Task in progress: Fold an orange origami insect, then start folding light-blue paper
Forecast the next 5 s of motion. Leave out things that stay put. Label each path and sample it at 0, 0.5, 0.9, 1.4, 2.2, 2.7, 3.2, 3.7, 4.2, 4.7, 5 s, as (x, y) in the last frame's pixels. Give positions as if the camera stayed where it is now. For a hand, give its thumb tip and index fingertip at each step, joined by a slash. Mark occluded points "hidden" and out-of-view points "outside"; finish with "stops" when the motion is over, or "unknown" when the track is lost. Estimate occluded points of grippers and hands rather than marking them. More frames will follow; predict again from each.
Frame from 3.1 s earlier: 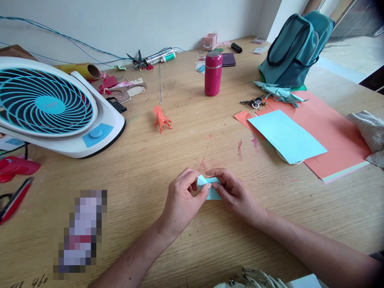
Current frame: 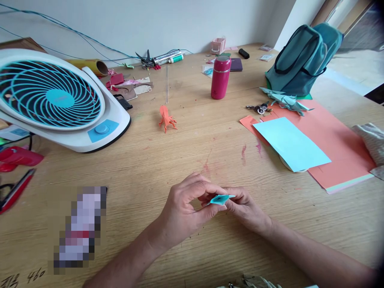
folded light-blue origami paper: (220, 199) (221, 200) (220, 194) (217, 193) (214, 190) (215, 194) (213, 196) (211, 194) (215, 192) stops
left hand: (226, 204)/(228, 198) (223, 202)/(228, 201) (217, 195)/(220, 198) (217, 190)/(214, 197) (216, 189)/(212, 192) (219, 195)/(215, 196) (219, 190)/(214, 198) (219, 188)/(213, 196) (201, 170)/(206, 176) (213, 185)/(208, 191) (210, 179)/(209, 190)
right hand: (220, 202)/(204, 204) (220, 203)/(205, 205) (215, 205)/(205, 206) (213, 199)/(218, 209) (212, 195)/(213, 206) (210, 203)/(210, 211) (208, 205)/(212, 215) (207, 204)/(209, 215) (212, 193)/(204, 204) (214, 195)/(206, 204) (214, 194)/(208, 206)

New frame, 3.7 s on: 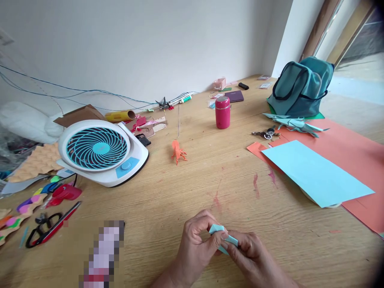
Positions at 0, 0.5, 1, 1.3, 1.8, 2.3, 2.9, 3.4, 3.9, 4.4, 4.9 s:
folded light-blue origami paper: (223, 238) (226, 235) (227, 233) (226, 232) (223, 238) (223, 237) (225, 234) (225, 234) (225, 235) (221, 240) (228, 229)
left hand: (230, 232)/(225, 240) (210, 209)/(216, 215) (224, 226)/(219, 232) (220, 219)/(220, 233) (225, 226)/(227, 225) (205, 208)/(211, 210) (221, 221)/(217, 234) (221, 220)/(221, 228) (228, 230)/(222, 235) (220, 220)/(219, 226) (229, 229)/(223, 229)
right hand: (218, 250)/(224, 265) (222, 238)/(216, 249) (223, 241)/(219, 250) (224, 240)/(220, 252) (219, 245)/(223, 261) (220, 240)/(216, 252) (220, 242)/(218, 251) (221, 241)/(221, 252) (221, 246)/(225, 254) (219, 244)/(221, 256) (226, 234)/(225, 241)

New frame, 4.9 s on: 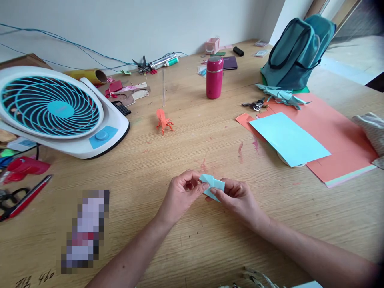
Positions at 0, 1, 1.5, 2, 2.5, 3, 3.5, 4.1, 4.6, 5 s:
folded light-blue origami paper: (212, 186) (211, 176) (204, 182) (205, 184) (203, 194) (203, 193) (207, 190) (207, 191) (206, 202) (205, 206)
left hand: (213, 185)/(207, 187) (197, 172)/(203, 177) (202, 177)/(196, 182) (203, 177)/(197, 182) (203, 180)/(205, 172) (204, 180)/(203, 181) (204, 184)/(205, 175) (202, 187)/(209, 177) (208, 183)/(207, 187) (207, 190)/(209, 191)
right hand: (210, 190)/(209, 197) (216, 181)/(220, 183) (212, 186)/(214, 187) (214, 184)/(210, 177) (211, 199)/(209, 193) (210, 198)/(213, 196) (215, 188)/(209, 185) (216, 183)/(211, 183) (219, 193)/(205, 189) (218, 200)/(214, 205)

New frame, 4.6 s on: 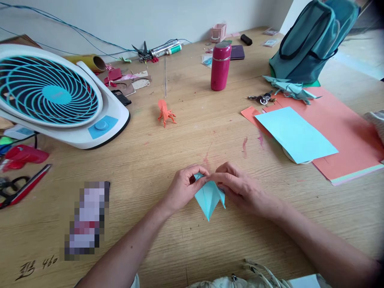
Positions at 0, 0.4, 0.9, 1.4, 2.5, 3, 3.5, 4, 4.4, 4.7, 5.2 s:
folded light-blue origami paper: (209, 196) (207, 199) (211, 205) (214, 201) (219, 202) (216, 195) (215, 195) (215, 196) (211, 195) (209, 190) (211, 193)
left hand: (210, 177)/(210, 181) (210, 184)/(212, 184) (209, 192)/(212, 183) (222, 220)/(213, 204) (218, 209)/(223, 201) (216, 202)/(220, 191) (214, 200)/(217, 194) (217, 199)/(215, 196) (217, 195)/(211, 187) (215, 184)/(210, 188) (209, 171)/(214, 172)
right hand: (222, 187)/(208, 183) (221, 194)/(216, 199) (224, 198)/(221, 203) (231, 205)/(223, 202) (242, 199)/(240, 202) (237, 187)/(235, 186) (230, 192)/(228, 192) (232, 186)/(226, 180) (221, 192)/(215, 178) (212, 198)/(206, 187) (215, 200)/(221, 204)

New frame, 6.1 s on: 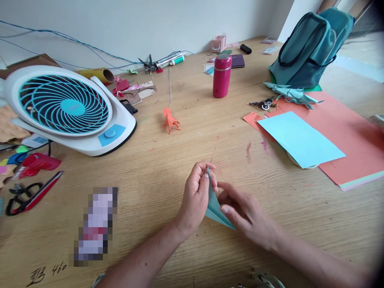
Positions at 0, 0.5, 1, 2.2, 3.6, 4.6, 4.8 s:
folded light-blue origami paper: (215, 205) (222, 220) (215, 226) (217, 230) (225, 224) (220, 218) (219, 219)
left hand: (209, 172)/(215, 171) (225, 188)/(230, 172) (225, 188)/(231, 172) (230, 199)/(237, 172) (226, 195)/(233, 167) (221, 204)/(231, 198) (218, 207)/(231, 201)
right hand: (220, 203)/(214, 188) (229, 191)/(227, 189) (231, 191)/(227, 192) (237, 192)/(232, 195) (233, 191)/(230, 192) (226, 197)/(225, 198) (224, 199)/(223, 200)

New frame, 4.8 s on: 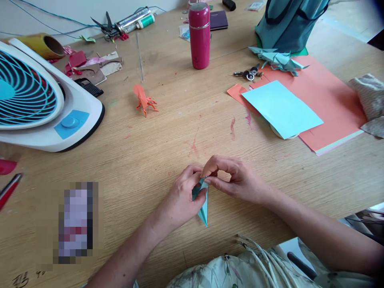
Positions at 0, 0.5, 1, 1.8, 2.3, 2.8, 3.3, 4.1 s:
folded light-blue origami paper: (202, 200) (196, 195) (204, 193) (207, 192) (208, 192) (208, 192) (209, 193) (213, 198)
left hand: (203, 188)/(214, 180) (207, 186)/(212, 183) (203, 180)/(210, 173) (201, 183)/(208, 177) (201, 184)/(209, 179) (200, 184)/(208, 180) (203, 187)/(210, 181) (205, 192)/(212, 186)
right hand: (205, 180)/(204, 181) (206, 186)/(204, 189) (207, 178)/(204, 179) (220, 195)/(211, 187) (222, 195)/(210, 185) (222, 194)/(211, 187) (223, 192)/(212, 188) (222, 194)/(214, 191)

